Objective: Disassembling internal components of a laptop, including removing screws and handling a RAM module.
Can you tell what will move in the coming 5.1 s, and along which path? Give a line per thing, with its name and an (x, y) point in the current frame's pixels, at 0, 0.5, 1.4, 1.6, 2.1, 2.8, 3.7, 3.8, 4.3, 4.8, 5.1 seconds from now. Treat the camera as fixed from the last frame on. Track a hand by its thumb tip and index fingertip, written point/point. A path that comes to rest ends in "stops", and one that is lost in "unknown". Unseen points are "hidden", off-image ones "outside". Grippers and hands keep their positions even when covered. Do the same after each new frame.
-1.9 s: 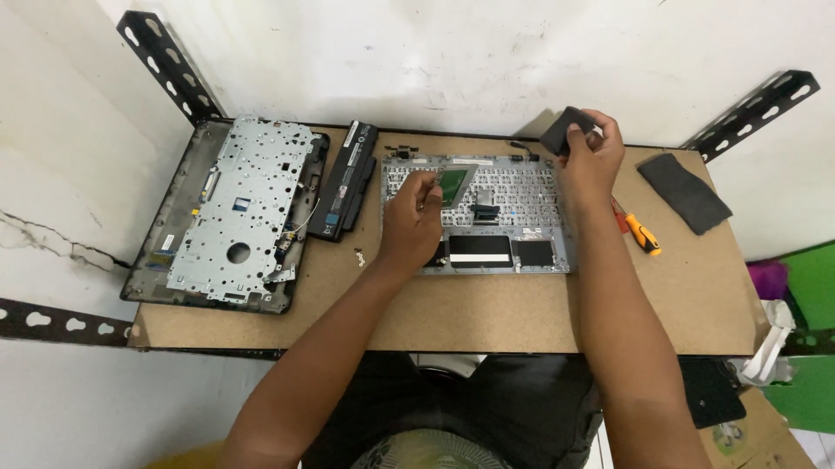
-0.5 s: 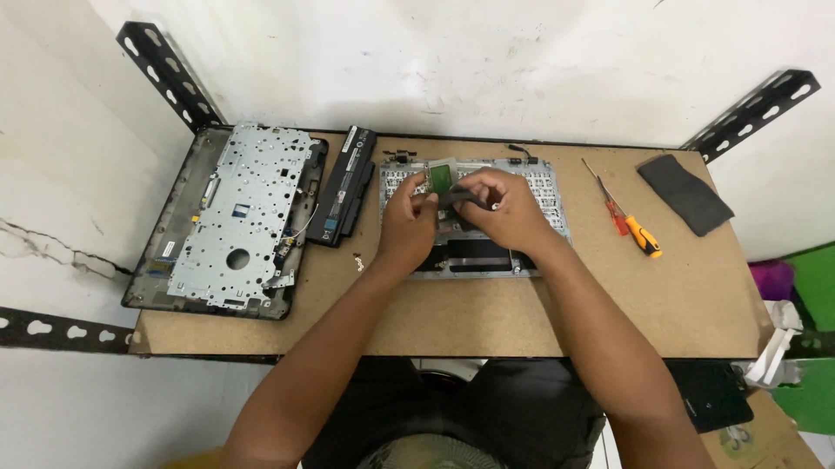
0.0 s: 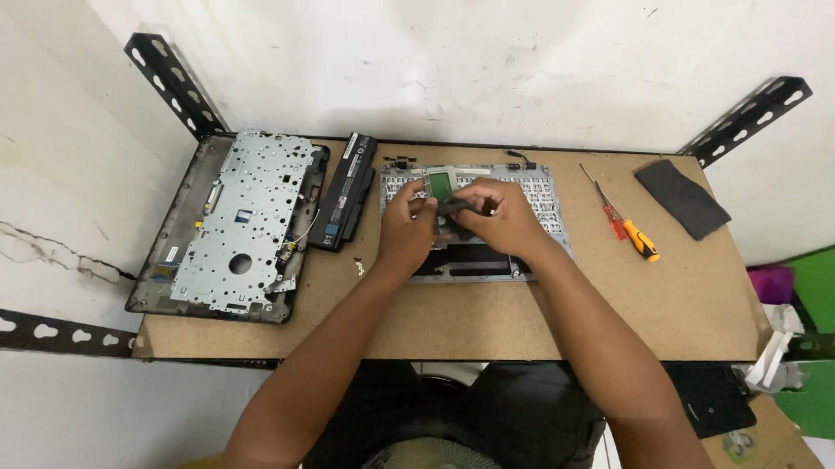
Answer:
laptop touchpad module with green circuit board: (442, 191) (450, 208) (423, 179) (424, 178) (425, 178) (419, 180) (420, 180) (424, 181) (417, 182) (426, 188) (435, 192)
small black foam sponge: (461, 212) (469, 195) (466, 206) (469, 198) (460, 202) (477, 185) (468, 195) (473, 192) (467, 199) (475, 199) (500, 179)
left hand: (434, 200)/(425, 179) (442, 206)/(433, 182) (414, 192)/(403, 167) (413, 193)/(410, 171) (412, 188)/(415, 175) (410, 194)/(405, 181) (421, 200)/(386, 178) (423, 198)/(387, 178) (421, 197)/(401, 168) (425, 201)/(413, 178) (429, 203)/(419, 179)
right hand: (460, 212)/(450, 201) (463, 196)/(460, 181) (470, 199)/(462, 188) (466, 189)/(466, 173) (451, 207)/(453, 175) (471, 181)/(476, 161) (462, 188)/(469, 180) (467, 182)/(473, 176) (451, 205)/(482, 188) (460, 207)/(462, 184) (484, 180)/(491, 164)

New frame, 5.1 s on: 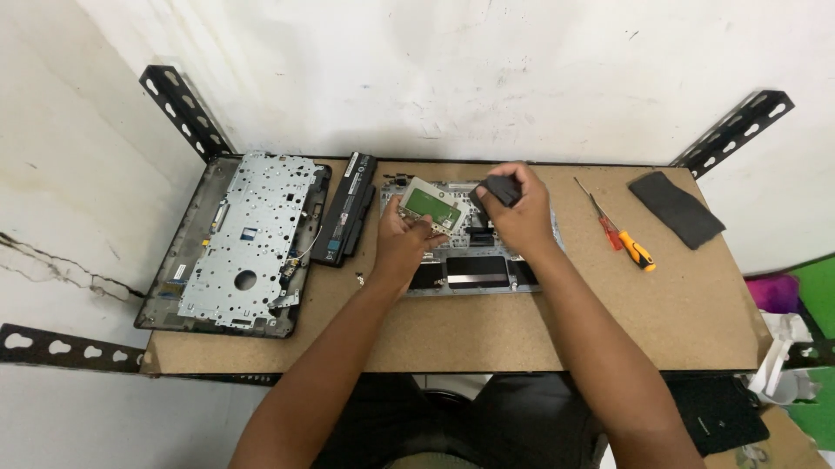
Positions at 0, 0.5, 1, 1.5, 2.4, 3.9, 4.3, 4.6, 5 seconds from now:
laptop touchpad module with green circuit board: (433, 207) (446, 213) (442, 212) (438, 219) (445, 229) (443, 220) (438, 220) (444, 219) (454, 211)
small black foam sponge: (496, 194) (473, 204) (480, 199) (478, 202) (476, 203) (480, 199) (479, 203) (483, 199) (494, 192)
left hand: (428, 218)/(417, 195) (438, 220)/(415, 199) (432, 212)/(429, 196) (428, 212)/(425, 199) (446, 235)/(453, 219) (438, 218)/(438, 215) (438, 216)/(420, 204) (440, 214)/(436, 210) (428, 221)/(435, 205)
right hand: (480, 195)/(487, 179) (462, 206)/(481, 185) (468, 194)/(476, 193) (463, 191)/(472, 199) (466, 198)/(478, 199) (469, 192)/(482, 194) (467, 197)/(481, 198) (472, 193)/(487, 194) (483, 185)/(497, 187)

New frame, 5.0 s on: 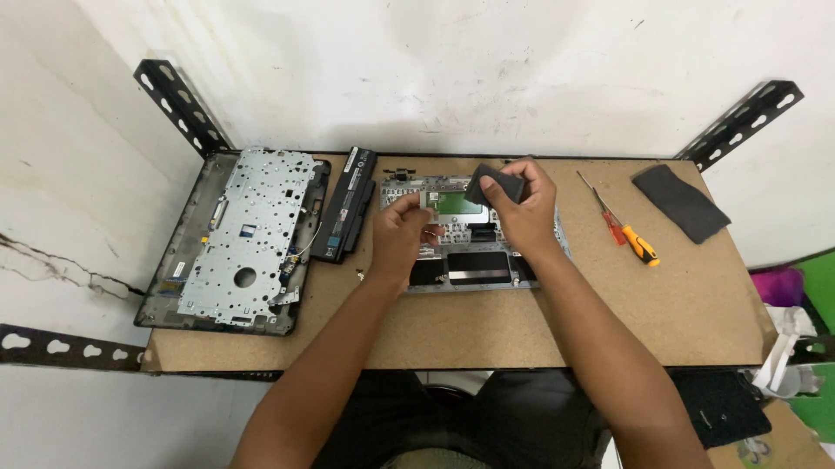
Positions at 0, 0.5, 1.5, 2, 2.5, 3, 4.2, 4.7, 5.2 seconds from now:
laptop touchpad module with green circuit board: (454, 205) (461, 211) (469, 222) stops
left hand: (428, 215)/(435, 199) (438, 217)/(441, 215) (455, 233)/(452, 211) (457, 231)/(453, 212) (455, 227)/(452, 213) stops

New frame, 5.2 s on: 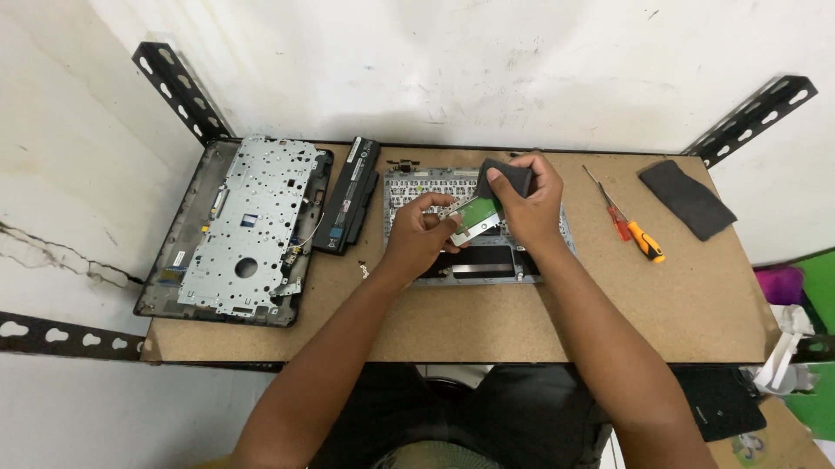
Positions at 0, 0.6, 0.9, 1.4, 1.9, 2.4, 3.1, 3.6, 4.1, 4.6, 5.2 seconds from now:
laptop touchpad module with green circuit board: (474, 216) (473, 216) (472, 216) (471, 216) (471, 214) (448, 192) (448, 200) (447, 204) (445, 202) (444, 190) (446, 191)
small black foam sponge: (504, 179) (503, 180) (502, 180) (503, 181) (504, 180) (493, 198) (486, 203) (505, 189) (496, 204) (516, 170) (465, 203)
left hand: (459, 219)/(456, 202) (456, 219)/(457, 200) (456, 224)/(463, 194) (453, 227)/(463, 192) (455, 224)/(461, 190) (456, 220)/(439, 202) (453, 206)/(448, 196) (450, 211)/(441, 195) (446, 205)/(442, 194) (433, 200)/(438, 192) (436, 190)/(454, 181)
right hand: (490, 170)/(506, 171) (492, 169)/(506, 171) (490, 170)/(505, 170) (491, 171)/(505, 173) (493, 171)/(509, 172) (486, 179)/(493, 187) (476, 197)/(478, 190) (495, 182)/(492, 183) (473, 192)/(477, 198) (506, 173)/(520, 149) (463, 196)/(452, 186)

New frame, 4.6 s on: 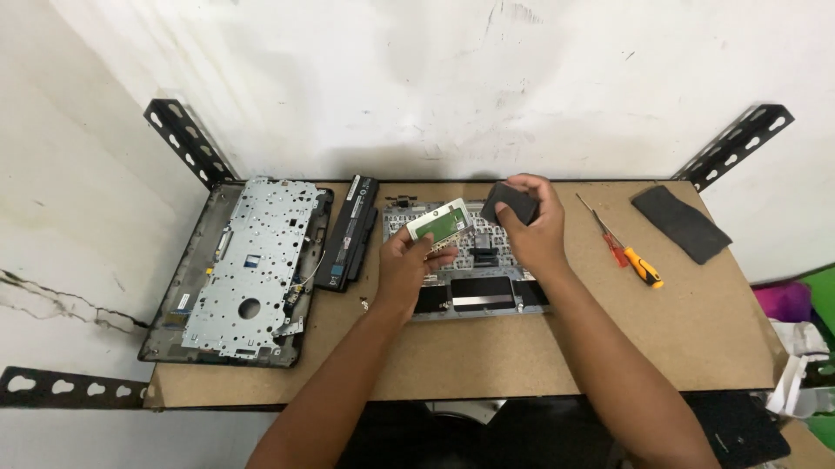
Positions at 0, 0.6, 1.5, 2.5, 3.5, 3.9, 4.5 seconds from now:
laptop touchpad module with green circuit board: (440, 224) (442, 225) (440, 243) (449, 228) stops
small black foam sponge: (509, 203) (460, 238) (465, 240) (458, 253) (471, 238) (463, 250) (484, 227)
left hand: (429, 235)/(434, 226) (432, 225)/(449, 215) (423, 219)/(461, 220) (426, 224)/(449, 208) (436, 230)/(448, 207) stops
right hand: (499, 207)/(511, 184) (458, 231)/(447, 222) (457, 235)/(446, 231) (444, 251)/(438, 241) (461, 233)/(455, 223) (448, 248)/(442, 237) (474, 222)/(469, 212)

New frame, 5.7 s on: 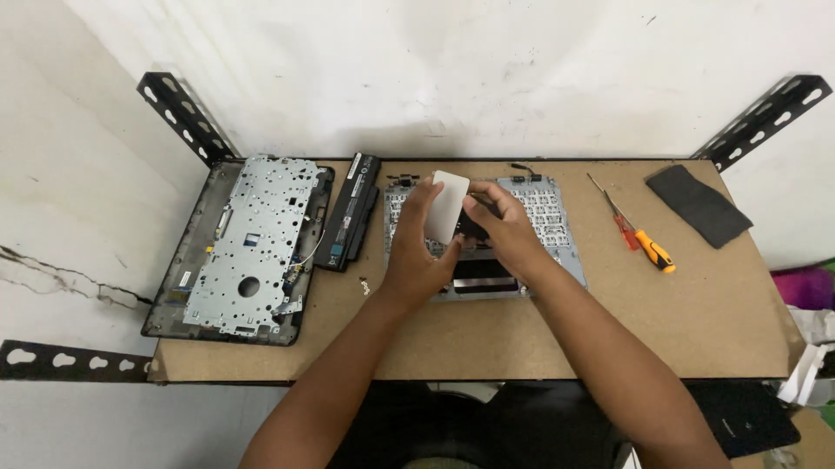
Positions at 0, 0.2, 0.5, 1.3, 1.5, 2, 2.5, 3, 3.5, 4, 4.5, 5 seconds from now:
laptop touchpad module with green circuit board: (445, 207) (452, 206) (459, 197) (451, 199) (463, 215) (455, 196) (456, 208) (463, 202) (455, 195) (438, 220) (455, 221) (457, 211)
small black foam sponge: (472, 221) (488, 217) (492, 211) (480, 204) (493, 197) (451, 224) (484, 200) (450, 246) (455, 214) (466, 202) (492, 184) (496, 180)
left hand: (460, 239)/(441, 183) (472, 242)/(439, 179) (458, 228)/(452, 208) (444, 228)/(442, 205) (458, 236)/(462, 215) (425, 205)/(441, 205) (435, 208)/(452, 211) (437, 204)/(449, 211) (442, 213)/(442, 212) (445, 213)/(443, 217) (425, 204)/(447, 215) (421, 203)/(441, 206)
right hand: (463, 196)/(460, 189) (464, 203)/(466, 192) (474, 194)/(478, 189) (479, 200)/(465, 190) (493, 189)/(475, 182) (451, 223)/(438, 219) (473, 199)/(478, 191) (436, 239)/(428, 236) (445, 218)/(467, 187) (466, 204)/(478, 182) (498, 190)/(508, 185) (498, 189)/(511, 184)

